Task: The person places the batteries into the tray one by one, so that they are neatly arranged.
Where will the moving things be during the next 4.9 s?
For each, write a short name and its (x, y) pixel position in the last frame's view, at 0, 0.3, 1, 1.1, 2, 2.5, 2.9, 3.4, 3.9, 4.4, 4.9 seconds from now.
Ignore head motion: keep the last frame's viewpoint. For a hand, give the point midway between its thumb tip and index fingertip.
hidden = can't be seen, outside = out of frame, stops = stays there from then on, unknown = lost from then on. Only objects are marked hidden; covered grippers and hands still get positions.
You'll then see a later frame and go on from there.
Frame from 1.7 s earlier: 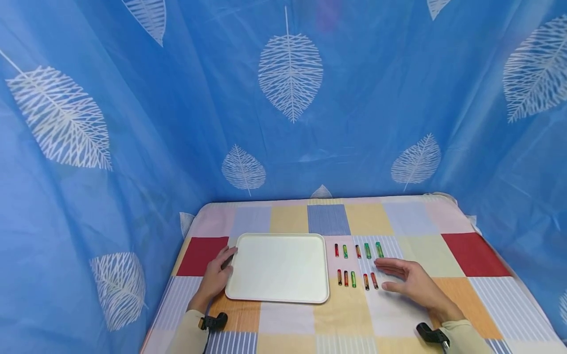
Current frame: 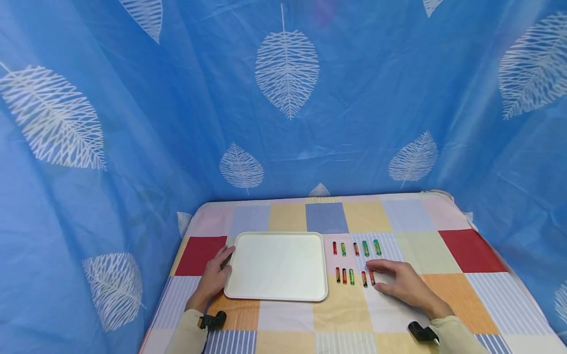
red battery: (372, 277) (372, 277) (371, 273) (371, 271) (330, 252) (301, 247) (281, 246) (260, 253) (245, 259) (238, 261) (236, 261)
right hand: (372, 277) (370, 277) (371, 274) (371, 271) (330, 251) (300, 248) (279, 247) (260, 253) (243, 259) (235, 262) (234, 259)

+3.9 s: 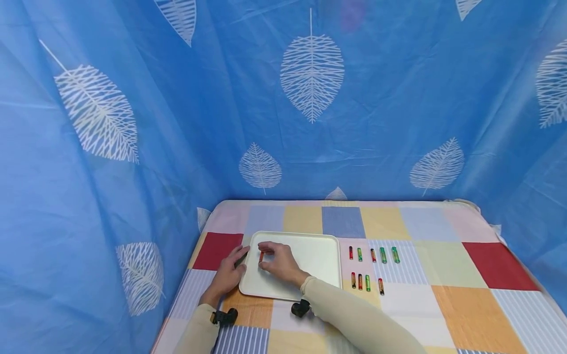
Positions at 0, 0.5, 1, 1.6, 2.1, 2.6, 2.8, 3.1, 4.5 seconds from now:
right hand: (260, 256) (251, 259) (251, 256) (254, 257) (258, 260) (270, 259) (277, 259) (288, 260) (358, 267)

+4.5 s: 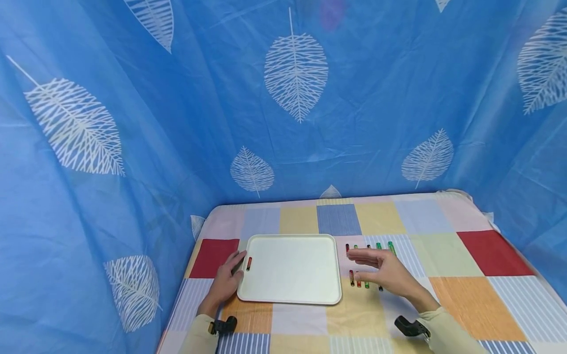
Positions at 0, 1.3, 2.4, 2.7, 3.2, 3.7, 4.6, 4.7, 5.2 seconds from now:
orange and black battery: (380, 288) (380, 288) (380, 288) (381, 281) (377, 279) (363, 273) (324, 267) (320, 267) (303, 266)
right hand: (354, 264) (381, 279) (378, 282) (380, 280) (378, 279) (364, 272) (325, 267) (321, 268) (303, 265)

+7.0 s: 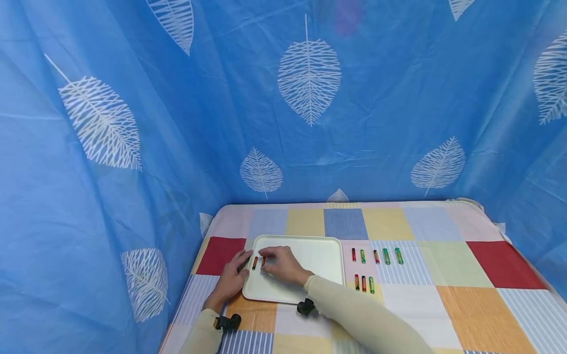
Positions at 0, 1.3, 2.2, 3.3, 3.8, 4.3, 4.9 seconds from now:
right hand: (262, 262) (254, 262) (261, 260) (295, 261) (323, 262) (339, 261) (359, 260)

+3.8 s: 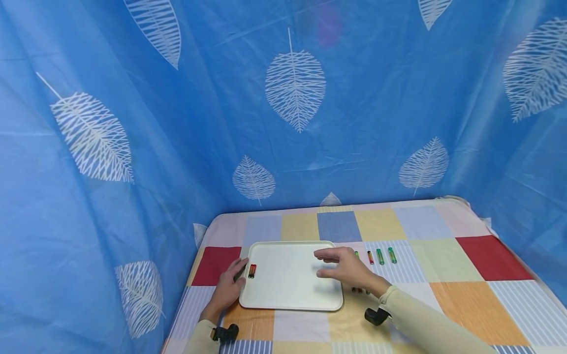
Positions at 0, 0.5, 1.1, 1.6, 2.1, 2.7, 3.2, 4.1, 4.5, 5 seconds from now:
right hand: (318, 265) (333, 263) (353, 261) (366, 267) (369, 275) (367, 282) (367, 284) (364, 284) (366, 279) (368, 278)

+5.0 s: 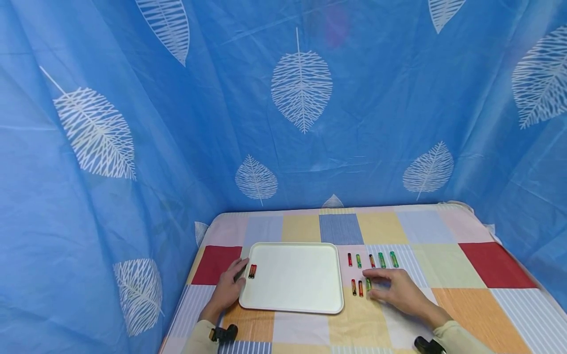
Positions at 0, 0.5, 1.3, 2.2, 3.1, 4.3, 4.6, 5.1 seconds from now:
green and yellow battery: (369, 284) (366, 279) (354, 273) (325, 267) (289, 272) (263, 270) stops
right hand: (367, 285) (366, 280) (353, 272) (324, 268) (287, 273) (260, 271) stops

